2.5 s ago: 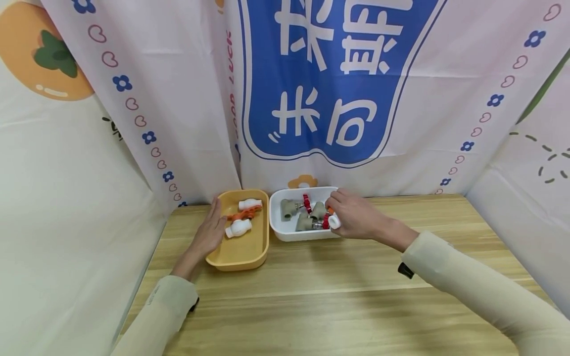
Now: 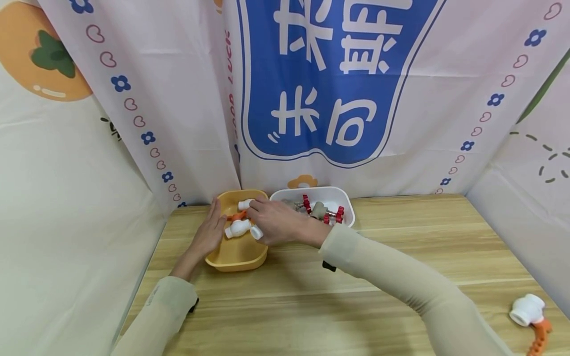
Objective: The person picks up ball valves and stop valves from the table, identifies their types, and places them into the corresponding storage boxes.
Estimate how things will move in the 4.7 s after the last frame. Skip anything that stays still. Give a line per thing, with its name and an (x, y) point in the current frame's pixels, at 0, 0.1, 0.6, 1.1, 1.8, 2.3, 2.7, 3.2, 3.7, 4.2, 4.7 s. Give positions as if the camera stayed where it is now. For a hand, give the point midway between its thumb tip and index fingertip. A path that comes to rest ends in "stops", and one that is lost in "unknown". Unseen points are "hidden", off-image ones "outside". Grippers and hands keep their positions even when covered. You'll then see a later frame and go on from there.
white ball valve with orange handle: (257, 231) (255, 232) (247, 236) (245, 241) (247, 243) (245, 245) (241, 250) (246, 247) stops
right hand: (245, 226) (243, 226) (235, 231) (232, 237) (233, 242) (231, 244) (227, 241) (232, 238) (243, 238) (258, 239) (274, 240)

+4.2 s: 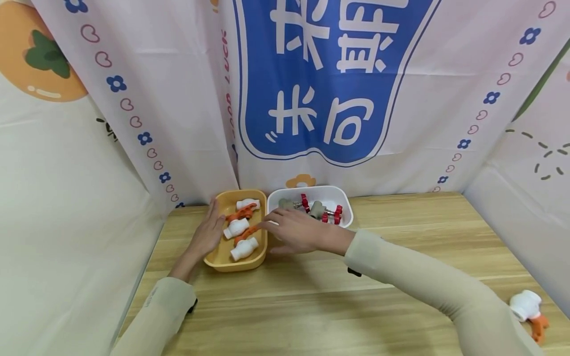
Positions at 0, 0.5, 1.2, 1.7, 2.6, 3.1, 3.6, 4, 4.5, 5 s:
right hand: (256, 239) (272, 239) (302, 240) (326, 241) (358, 244) (384, 245) (411, 246) (429, 249) (449, 257) (462, 263)

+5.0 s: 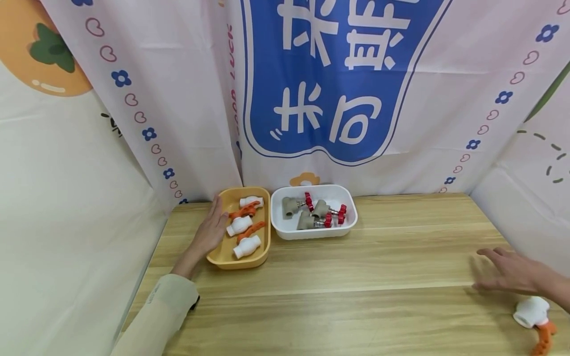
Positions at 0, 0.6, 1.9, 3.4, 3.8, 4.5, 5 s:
white ball valve with orange handle: (534, 314) (534, 314) (532, 321) (525, 313) (521, 309) (512, 299) (508, 294)
right hand: (469, 266) (476, 284) (486, 298) (502, 310) (503, 307) (498, 302) (495, 301)

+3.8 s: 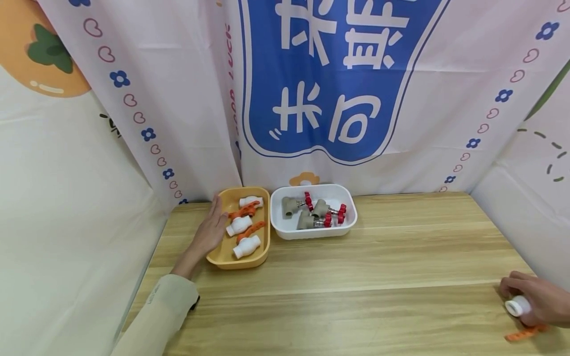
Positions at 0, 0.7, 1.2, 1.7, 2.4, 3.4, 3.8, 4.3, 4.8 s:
white ball valve with orange handle: (521, 309) (513, 298) (509, 294) (507, 283) (485, 262) (448, 239) (433, 236) (414, 231) (394, 232)
right hand: (504, 307) (498, 301) (495, 300) (495, 291) (473, 270) (438, 246) (424, 242) (404, 237) (385, 237)

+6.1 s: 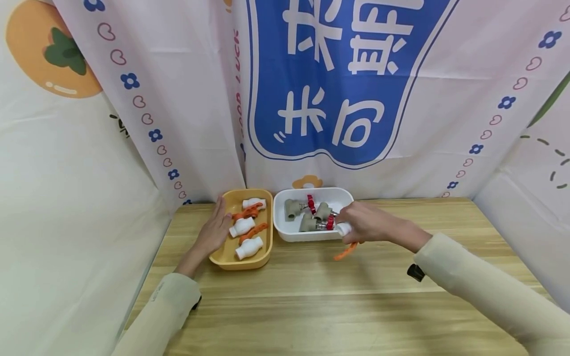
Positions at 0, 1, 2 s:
white ball valve with orange handle: (345, 230) (304, 227) (270, 223)
right hand: (334, 235) (293, 231) (258, 227)

